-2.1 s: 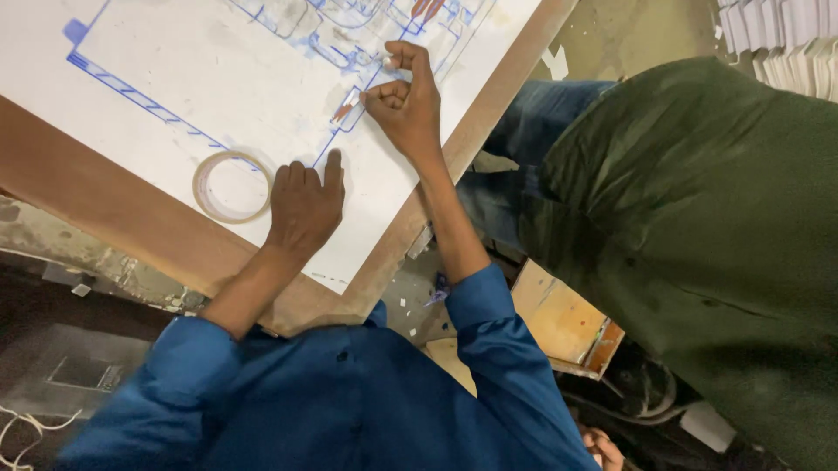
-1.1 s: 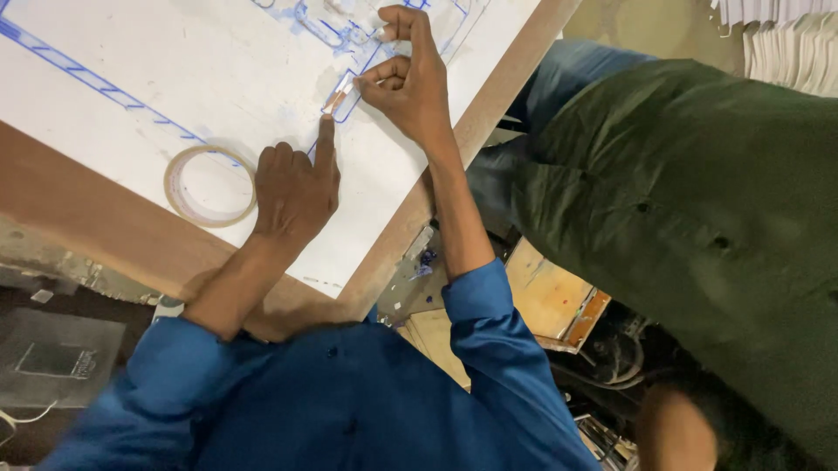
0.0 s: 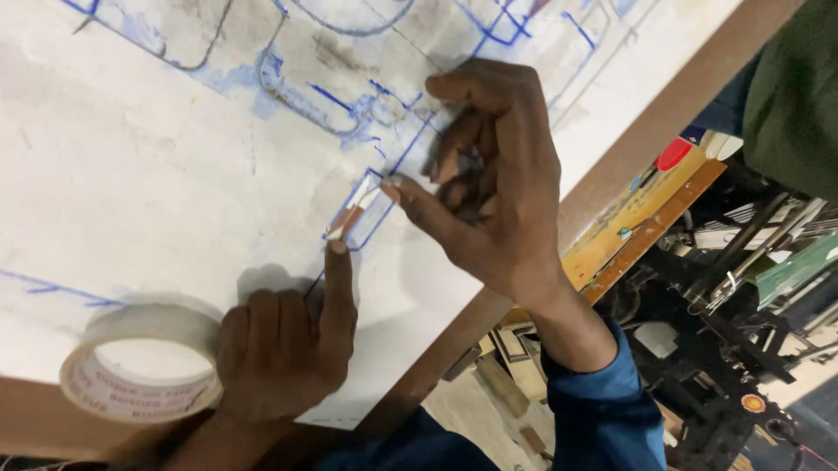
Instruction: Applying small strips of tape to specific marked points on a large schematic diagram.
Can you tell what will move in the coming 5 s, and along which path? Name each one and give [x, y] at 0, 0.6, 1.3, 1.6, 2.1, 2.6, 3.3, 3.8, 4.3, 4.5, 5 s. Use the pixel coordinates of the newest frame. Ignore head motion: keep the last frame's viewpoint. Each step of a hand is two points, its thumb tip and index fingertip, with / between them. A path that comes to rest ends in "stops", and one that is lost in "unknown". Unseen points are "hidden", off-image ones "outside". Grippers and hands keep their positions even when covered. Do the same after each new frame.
short brown and white tape strip: [354, 216] [364, 202] [371, 210] [371, 202] [377, 198] [382, 200] [380, 191] [377, 192] [394, 202] [376, 200] [349, 197]
left hand: [321, 279]/[331, 236] [331, 260]/[337, 221] [327, 259]/[346, 221] [328, 258]/[348, 221] [319, 243]/[353, 218] [342, 274]/[355, 224] [333, 243]/[355, 204] [336, 252]/[354, 208] [362, 260]/[371, 223] [348, 262]/[346, 230] [306, 272]/[333, 228]
right hand: [389, 180]/[443, 93] [404, 165]/[470, 87] [425, 156]/[485, 88] [416, 163]/[486, 91] [417, 163]/[488, 94] [422, 160]/[492, 94] [419, 157]/[494, 86] [416, 155]/[486, 84] [428, 164]/[490, 86] [427, 147]/[482, 77] [377, 169]/[445, 74]

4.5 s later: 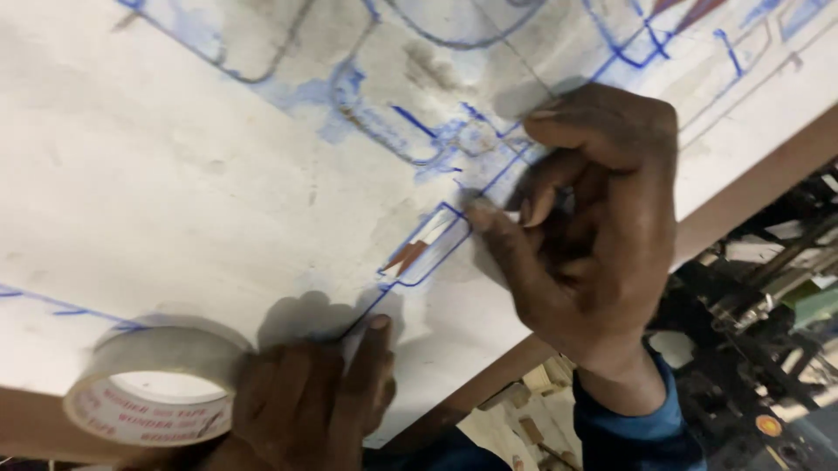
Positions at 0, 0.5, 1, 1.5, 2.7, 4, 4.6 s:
short brown and white tape strip: [414, 251] [387, 255] [393, 255] [403, 252] [406, 255] outside outside
left hand: [387, 322]/[384, 290] [333, 324]/[363, 278] [374, 322]/[369, 276] [370, 359]/[354, 330] [371, 328]/[365, 281] outside outside
right hand: [474, 194]/[550, 125] [420, 226]/[512, 127] [417, 226]/[514, 127] [431, 223]/[520, 132] [388, 274]/[485, 144] unknown

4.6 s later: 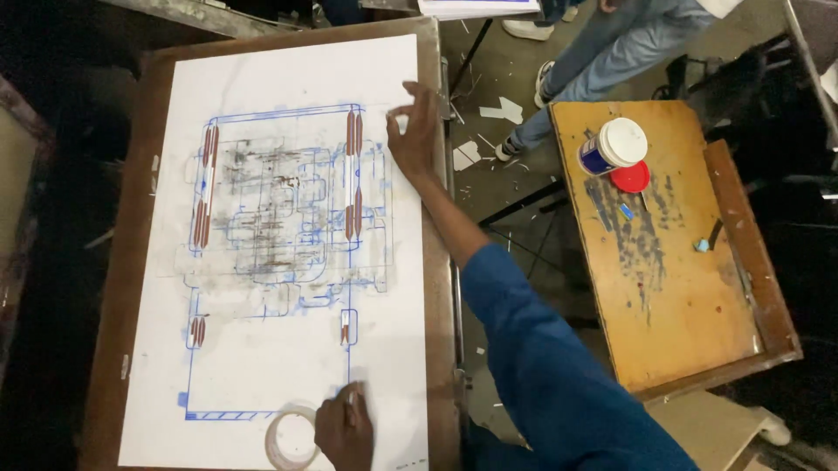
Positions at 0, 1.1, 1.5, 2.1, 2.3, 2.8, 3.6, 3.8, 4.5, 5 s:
left hand: [356, 392]/[352, 387] outside/[414, 470] outside outside outside outside outside outside outside outside
right hand: [390, 118]/[405, 83] outside/[467, 443] outside outside outside outside outside/[426, 450] outside/[419, 449] outside outside

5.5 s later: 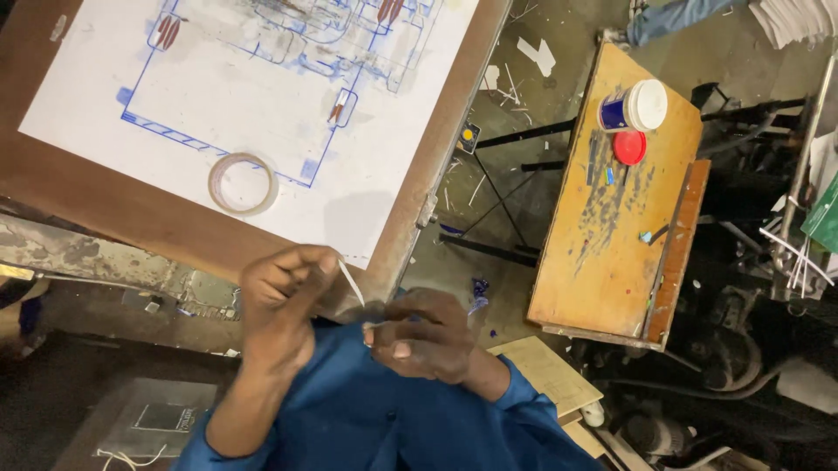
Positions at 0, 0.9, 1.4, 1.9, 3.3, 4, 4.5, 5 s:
pointed brown strip with white back: [351, 281] [348, 135] [369, 122] [376, 127] [362, 122] [371, 127] [377, 131] [369, 122]
left hand: [335, 262]/[342, 259] [338, 180]/[331, 162] [386, 171]/[375, 158] [386, 179]/[379, 164] unknown
right hand: [361, 326]/[387, 338] [357, 135]/[365, 87] [379, 122]/[379, 87] [385, 127]/[395, 89] [375, 114]/[381, 73] [381, 105]/[393, 75] [378, 112]/[387, 78] [379, 110]/[386, 75]

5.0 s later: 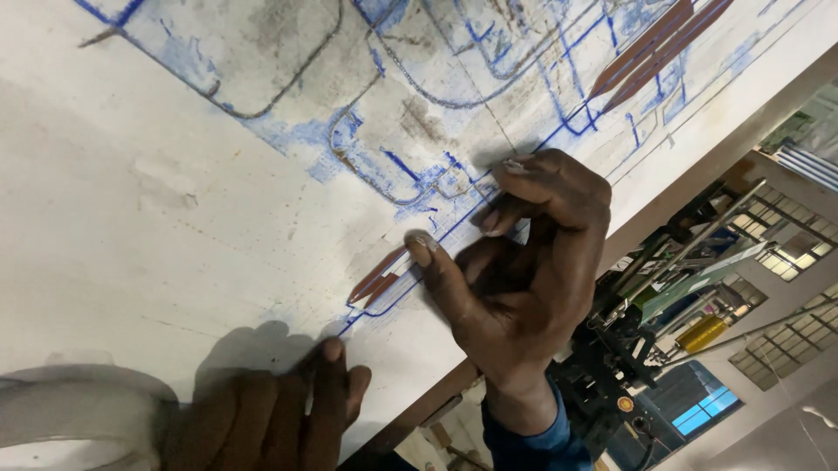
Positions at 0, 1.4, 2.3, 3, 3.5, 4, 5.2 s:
pointed brown strip with white back: [377, 272] [452, 260] [443, 259] [421, 255] [441, 241] [444, 235] [447, 248]
left hand: [342, 358]/[332, 312] [401, 390]/[383, 368] [368, 383]/[326, 344] [364, 369]/[337, 343] [361, 364]/[341, 333] [359, 363]/[340, 329] [369, 353]/[310, 337]
right hand: [415, 231]/[514, 177] [454, 220]/[545, 184] [394, 262]/[577, 162] [444, 223]/[573, 169] [422, 210]/[573, 152] [442, 215]/[582, 154] [398, 236]/[582, 130]

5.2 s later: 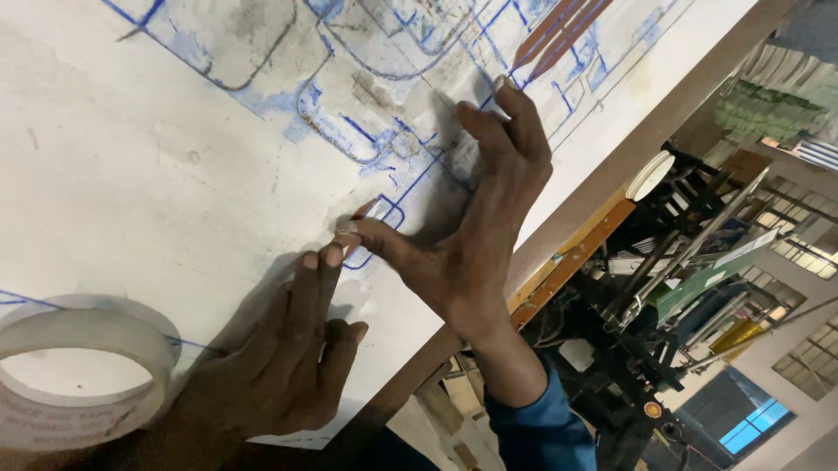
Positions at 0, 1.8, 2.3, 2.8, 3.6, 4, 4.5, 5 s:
pointed brown strip with white back: [355, 221] outside stops
left hand: [352, 327]/[303, 318] outside unknown
right hand: [357, 226]/[477, 120] outside/[619, 386] outside outside outside outside outside outside

